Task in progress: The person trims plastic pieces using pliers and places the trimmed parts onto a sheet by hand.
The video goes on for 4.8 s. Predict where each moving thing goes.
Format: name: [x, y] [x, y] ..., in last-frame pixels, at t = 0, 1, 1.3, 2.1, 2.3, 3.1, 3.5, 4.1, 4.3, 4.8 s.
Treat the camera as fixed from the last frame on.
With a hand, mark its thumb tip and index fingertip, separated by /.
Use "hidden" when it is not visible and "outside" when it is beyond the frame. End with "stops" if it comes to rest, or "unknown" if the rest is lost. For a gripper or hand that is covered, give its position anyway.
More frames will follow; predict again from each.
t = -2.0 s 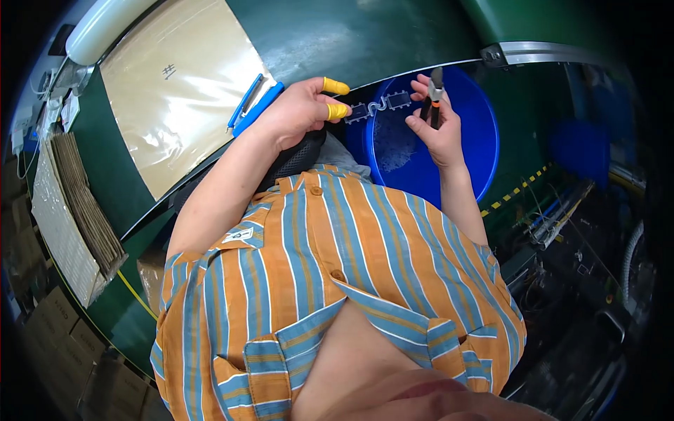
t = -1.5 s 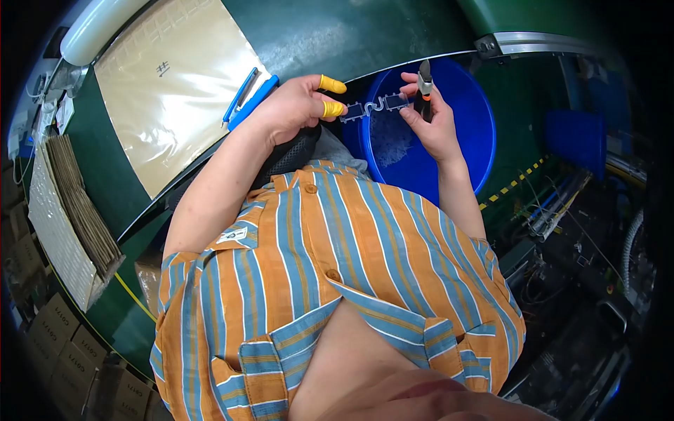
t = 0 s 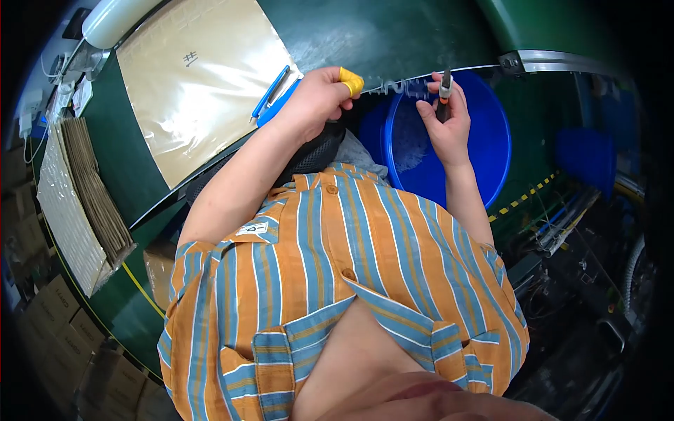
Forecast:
black and orange cutting pliers: [444, 97] [371, 68] [370, 63] [368, 57] [368, 59] [368, 58] [366, 60] stops
clear rectangular plastic piece: [372, 89] [338, 29] [339, 27] [338, 27] [340, 28] [223, 18] [179, 24] stops
clear rectangular plastic piece: [417, 85] [382, 25] [383, 26] [383, 29] [383, 30] [320, 13] stops
S-shaped clear plastic sprue: [393, 87] [360, 27] [362, 26] [363, 29] [363, 30] [322, 22] [300, 19] stops
left hand: [356, 88]/[360, 88] [322, 39]/[327, 35] [323, 37]/[328, 36] [322, 31]/[324, 36] [326, 31]/[328, 38] [317, 27]/[318, 33] [173, 29]/[175, 29] [163, 41]/[163, 38] [162, 42]/[165, 41] [163, 47]/[167, 45]
right hand: [417, 104]/[429, 85] [360, 79]/[359, 78] [360, 74]/[356, 73] [357, 68]/[352, 72] [357, 68]/[353, 75] [358, 64]/[357, 77] [356, 68]/[350, 72] [352, 71]/[347, 73] stops

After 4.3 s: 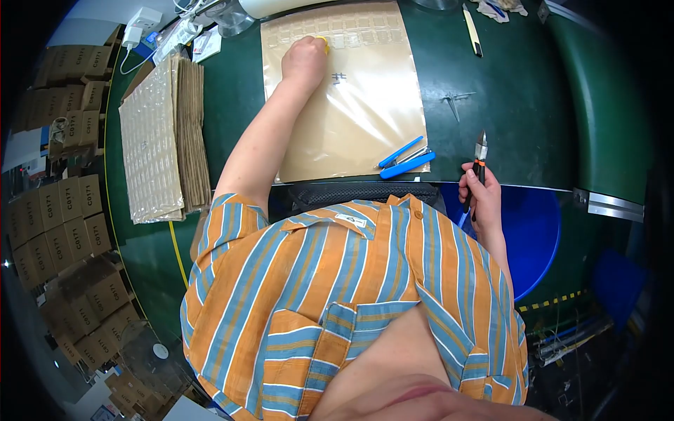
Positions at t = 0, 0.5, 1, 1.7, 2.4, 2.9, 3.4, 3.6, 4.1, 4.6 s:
black and orange cutting pliers: [479, 163] [479, 163] [475, 149] [468, 129] [520, 183] [536, 250] [491, 260] [487, 253] [490, 249] [488, 248]
clear rectangular plastic piece: [459, 98] [459, 98] [459, 98] [459, 98] [474, 161] [504, 219] [496, 221] stops
S-shaped clear plastic sprue: [445, 99] [445, 99] [445, 99] [471, 131] [496, 169] [519, 235] [511, 232] [509, 230] stops
left hand: [320, 50]/[321, 48] [319, 55]/[322, 54] [319, 53]/[318, 53] [319, 52]/[320, 49] [454, 146]/[457, 145] [500, 221]/[500, 221] [494, 225]/[494, 225] [493, 222]/[493, 224] [488, 222]/[489, 221] [486, 222]/[488, 220]

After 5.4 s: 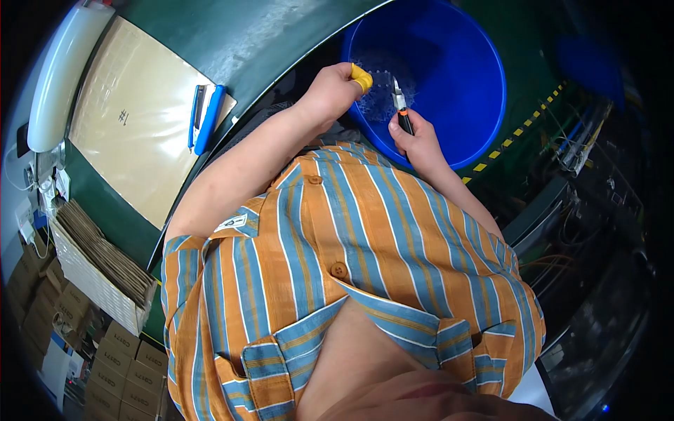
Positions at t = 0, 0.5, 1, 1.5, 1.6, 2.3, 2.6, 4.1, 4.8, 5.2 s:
black and orange cutting pliers: [402, 112] [404, 85] [272, 31] outside outside outside hidden outside outside outside
clear rectangular plastic piece: [381, 79] [365, 68] [173, 85] [82, 129] [86, 123] [90, 108] [88, 109] hidden hidden hidden
left hand: [367, 85]/[369, 83] [350, 80]/[357, 70] [140, 89]/[139, 78] [80, 138]/[80, 134] [86, 135]/[85, 131] [93, 128]/[93, 124] [92, 127]/[92, 123] [88, 130]/[91, 124] [106, 225]/[99, 221] [106, 225]/[100, 219]
right hand: [387, 125]/[393, 130] [378, 102]/[382, 88] [262, 50]/[258, 26] [262, 5]/outside [263, 5]/outside outside unknown

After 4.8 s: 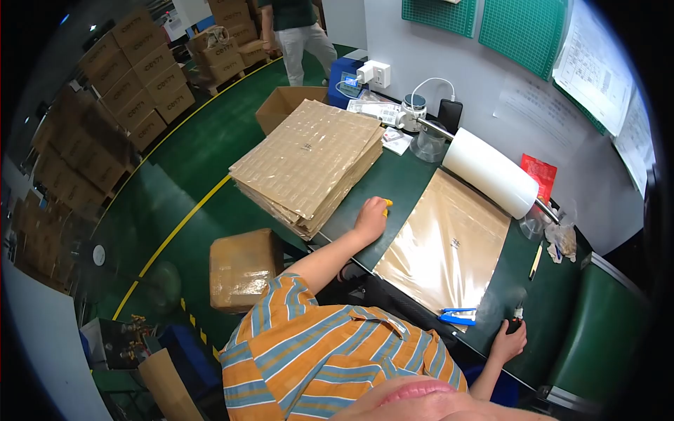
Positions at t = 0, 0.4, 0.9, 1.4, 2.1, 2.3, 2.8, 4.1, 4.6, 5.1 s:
left hand: [382, 211]/[387, 205] [381, 210]/[386, 205] [380, 211]/[384, 205] [379, 223]/[381, 216] [386, 323]/[394, 318] [384, 325]/[387, 321] [387, 320]/[392, 316] [400, 302]/[403, 297] [435, 362]/[447, 361] [434, 355]/[440, 353]
right hand: [507, 323]/[524, 321] [507, 328]/[524, 322] [507, 326]/[524, 321] [506, 326]/[520, 319] [405, 355]/[413, 348] [407, 353]/[413, 347] [407, 351]/[415, 344] [423, 335]/[432, 324] [459, 363]/[469, 357] outside

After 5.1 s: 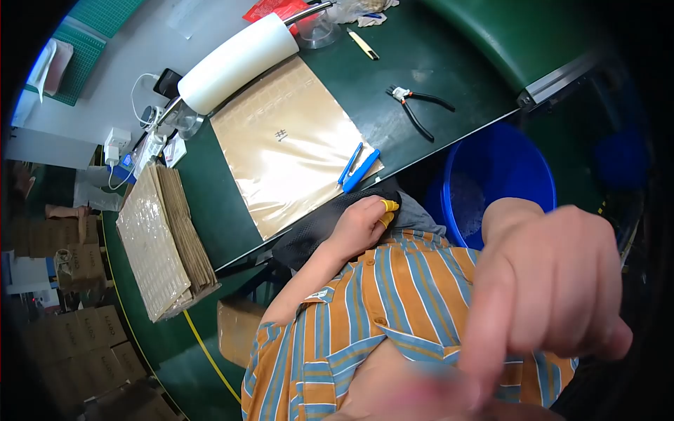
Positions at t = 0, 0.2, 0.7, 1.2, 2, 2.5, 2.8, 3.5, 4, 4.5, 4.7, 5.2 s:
left hand: [384, 220]/[384, 213] [385, 218]/[388, 209] [384, 219]/[385, 211] [383, 218]/[387, 209] [383, 221]/[385, 218] [270, 235]/[265, 225] [283, 253]/[273, 236] [312, 286]/[297, 259] [304, 275]/[291, 247] [292, 252]/[290, 240] stops

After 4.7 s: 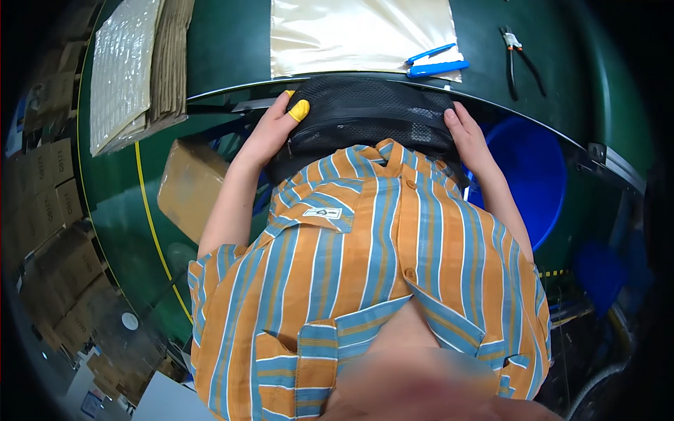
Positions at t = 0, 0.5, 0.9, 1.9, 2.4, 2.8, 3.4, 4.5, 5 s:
left hand: [309, 105]/[303, 94] [308, 107]/[308, 95] [298, 98]/[306, 96] [301, 108]/[300, 100] [300, 105]/[299, 98] [299, 101]/[302, 98] [298, 104]/[299, 98] [254, 32]/[250, 25] [256, 34]/[251, 27]
right hand: [447, 110]/[441, 104] [450, 104]/[443, 105] [451, 102]/[438, 105] [454, 106]/[444, 109] [455, 107]/[444, 112] [455, 106]/[443, 112] [455, 115]/[454, 108] [486, 60]/[486, 60] [485, 60]/[485, 61]

